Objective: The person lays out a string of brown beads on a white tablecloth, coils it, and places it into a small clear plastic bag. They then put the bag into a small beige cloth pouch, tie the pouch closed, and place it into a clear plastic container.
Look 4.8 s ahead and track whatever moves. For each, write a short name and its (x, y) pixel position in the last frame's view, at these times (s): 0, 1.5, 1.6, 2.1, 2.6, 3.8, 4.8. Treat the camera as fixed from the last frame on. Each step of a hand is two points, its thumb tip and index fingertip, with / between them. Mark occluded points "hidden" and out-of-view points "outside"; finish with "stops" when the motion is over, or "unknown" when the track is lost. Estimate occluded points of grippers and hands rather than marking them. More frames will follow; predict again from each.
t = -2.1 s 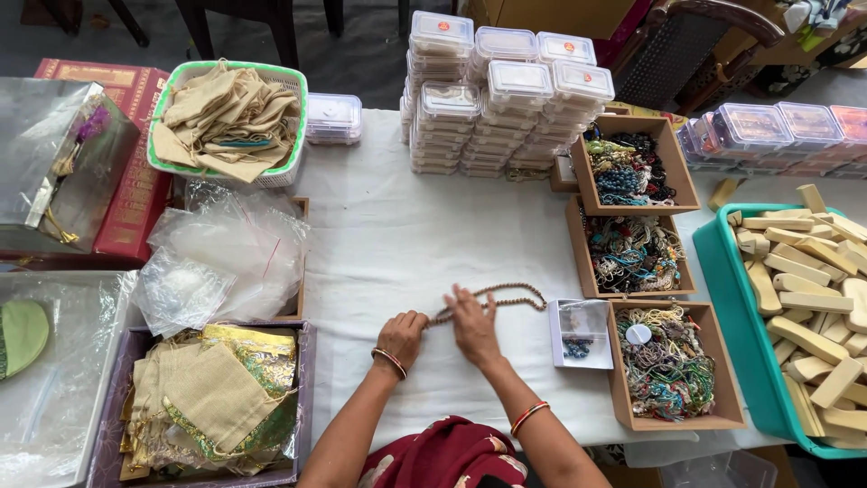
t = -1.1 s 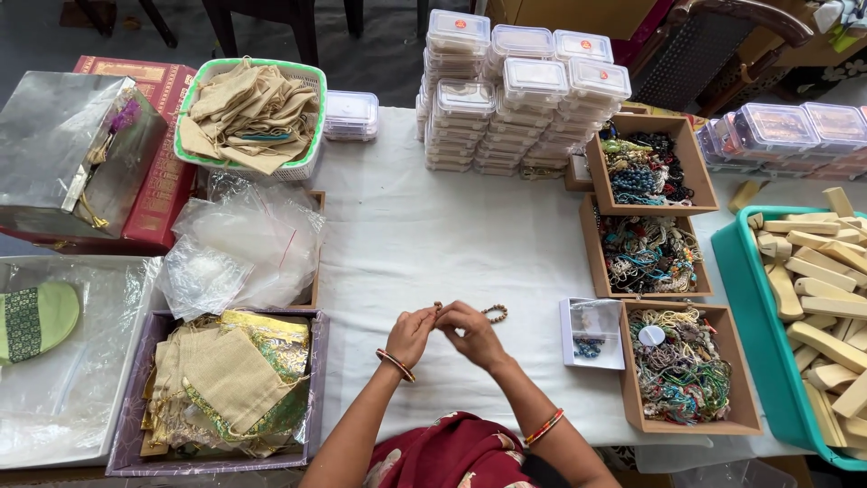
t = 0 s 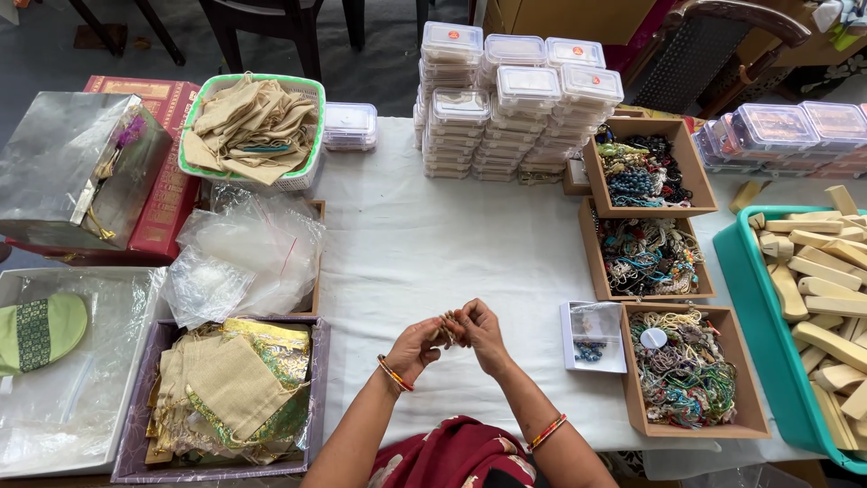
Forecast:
string of brown beads: (448, 331) (452, 326) (441, 316) (432, 321) (436, 326) (443, 326) (447, 317)
left hand: (436, 319)/(449, 324) (441, 325)/(449, 320) (429, 310)/(437, 301) (445, 334)/(438, 315) (442, 334)/(442, 330) (435, 314)/(443, 311) (448, 330)/(446, 309)
right hand: (459, 310)/(463, 317) (462, 312)/(466, 310) (457, 317)/(461, 316) (451, 326)/(446, 322) (449, 326)/(440, 315) (454, 316)/(443, 301) (465, 306)/(446, 305)

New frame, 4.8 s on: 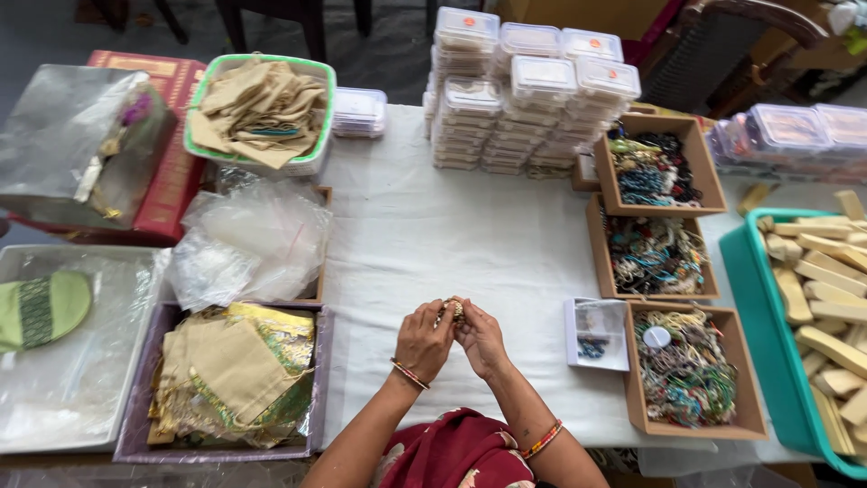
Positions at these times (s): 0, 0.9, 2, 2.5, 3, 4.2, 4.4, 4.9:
string of brown beads: (451, 312) (457, 324) (456, 326) (455, 323) (438, 322) (462, 334) stops
small clear plastic bag: hidden hidden hidden (289, 258) (432, 312) (446, 328) stops
left hand: (452, 324)/(450, 304) (303, 240)/(275, 222) (231, 287)/(222, 273) (292, 258)/(284, 249) (425, 307)/(421, 305) (462, 368)/(452, 294) (466, 369)/(455, 292) (463, 362)/(453, 300)
right hand: (469, 301)/(450, 300) (465, 313)/(460, 305) (463, 316)/(457, 305) (464, 311)/(458, 304) (443, 309)/(438, 304) (451, 316)/(450, 315) (451, 317)/(449, 320) (453, 328)/(454, 321)

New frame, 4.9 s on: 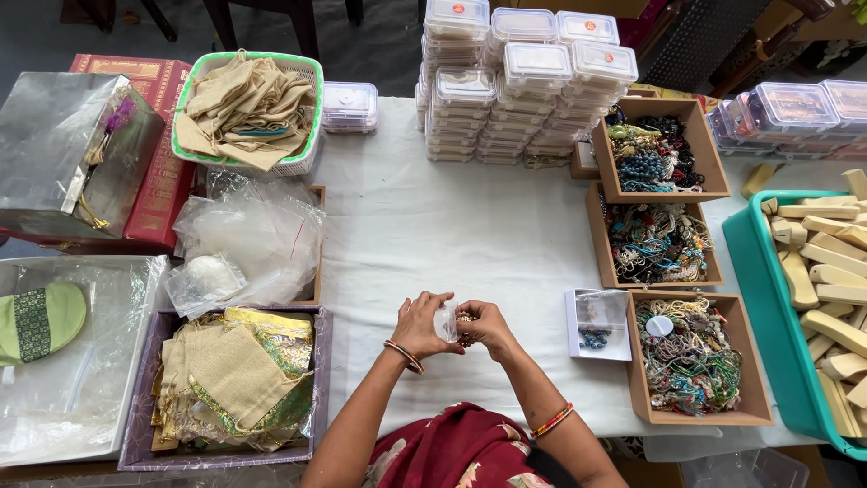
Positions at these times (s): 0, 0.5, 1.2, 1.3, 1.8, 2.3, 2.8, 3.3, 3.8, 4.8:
string of brown beads: (466, 327) (467, 322) (446, 315) (444, 315) (434, 327) (431, 260) (431, 260) (432, 271) (437, 294) (455, 306)
small clear plastic bag: (446, 321) (441, 315) (432, 312) (433, 313) (434, 318) (438, 269) (436, 269) (434, 280) (438, 299) (451, 305)
left hand: (463, 358)/(451, 296) (460, 341)/(445, 294) (461, 330)/(443, 282) (463, 333)/(444, 284) (435, 333)/(445, 277) (424, 326)/(429, 293) (441, 327)/(412, 278) (433, 319)/(429, 288) (423, 304)/(424, 298) (448, 318)/(437, 309)
right hand: (453, 323)/(454, 316) (456, 313)/(456, 307) (434, 318)/(437, 308) (434, 318)/(438, 309) (469, 322)/(452, 302) (470, 333)/(463, 303) (462, 293)/(446, 278) (455, 308)/(436, 283) (450, 297)/(455, 293) (458, 304)/(456, 290)

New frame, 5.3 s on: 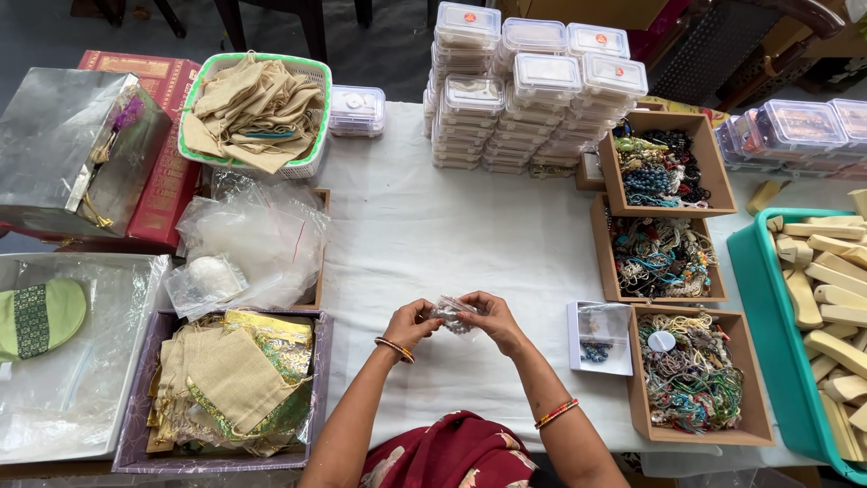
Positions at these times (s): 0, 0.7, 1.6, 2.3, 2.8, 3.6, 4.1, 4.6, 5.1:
string of brown beads: (455, 316) (449, 316) (451, 318) (451, 318) (451, 318) (468, 306) (475, 304) (474, 315) (448, 317)
small clear plastic bag: (452, 314) (448, 316) (449, 318) (449, 318) (449, 318) (465, 305) (475, 304) (474, 318) (448, 317)
small beige cloth pouch: (242, 378) (242, 378) (243, 377) (241, 382) (328, 357) (414, 283) stops
left hand: (441, 321)/(439, 314) (439, 320)/(428, 307) (255, 385)/(239, 378) (228, 356)/(217, 336) (319, 362)/(309, 356) (444, 312)/(437, 302) (434, 305)/(435, 304) (433, 314)/(438, 309) (432, 317)/(435, 295)
right hand: (458, 314)/(459, 302) (441, 343)/(450, 300) (452, 334)/(457, 303) (452, 333)/(458, 304) (453, 335)/(459, 305) (464, 322)/(472, 301) (482, 320)/(478, 298) (473, 316)/(492, 300) (450, 321)/(453, 307)

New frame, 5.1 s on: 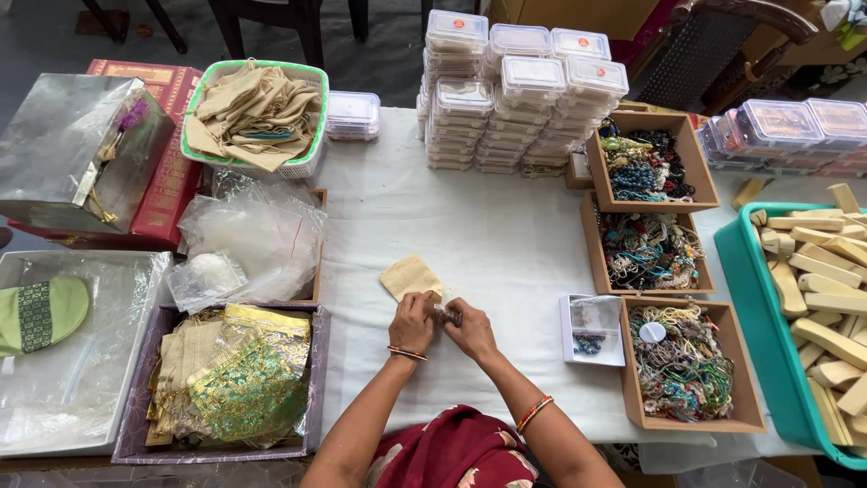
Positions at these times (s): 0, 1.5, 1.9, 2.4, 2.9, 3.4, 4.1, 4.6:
small clear plastic bag: (444, 314) (440, 319) (430, 324) (428, 326) hidden hidden hidden hidden
small beige cloth pouch: (410, 282) (421, 285) (421, 287) (428, 290) stops
left hand: (428, 315)/(431, 293) (419, 321)/(399, 298) (421, 321)/(405, 296) (419, 326)/(413, 296) (422, 327)/(416, 297) (420, 326)/(412, 293) stops
right hand: (447, 318)/(449, 305) (437, 314)/(456, 305) (440, 344)/(439, 306) (440, 317)/(433, 306) (442, 309)/(436, 302) (443, 307)/(439, 306) (437, 312)/(432, 295) (432, 306)/(426, 288)

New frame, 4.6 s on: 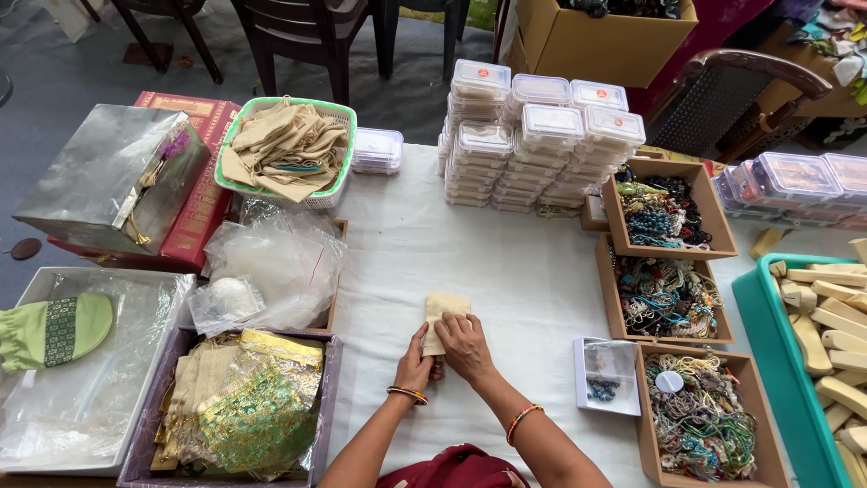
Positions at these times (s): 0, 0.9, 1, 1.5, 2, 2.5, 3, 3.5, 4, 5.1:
small beige cloth pouch: (444, 321) (447, 319) (445, 321) (446, 318) (445, 325) (454, 339) (453, 336) (456, 333) (455, 330) (463, 359)
left hand: (428, 354)/(425, 322) (428, 347)/(432, 332) (426, 348)/(431, 334) (427, 348)/(430, 341) (425, 351)/(428, 339) (444, 327)/(441, 324) (429, 362)/(436, 362) (441, 353)/(450, 346) (449, 376)/(450, 361) (451, 351)/(448, 337)
right hand: (444, 339)/(439, 321) (453, 342)/(444, 325) (451, 352)/(444, 327) (430, 323)/(436, 291) (430, 325)/(444, 292) (467, 345)/(467, 331) (489, 366)/(477, 361) (468, 355)/(461, 351) (466, 376)/(462, 350) (475, 356)/(476, 351)

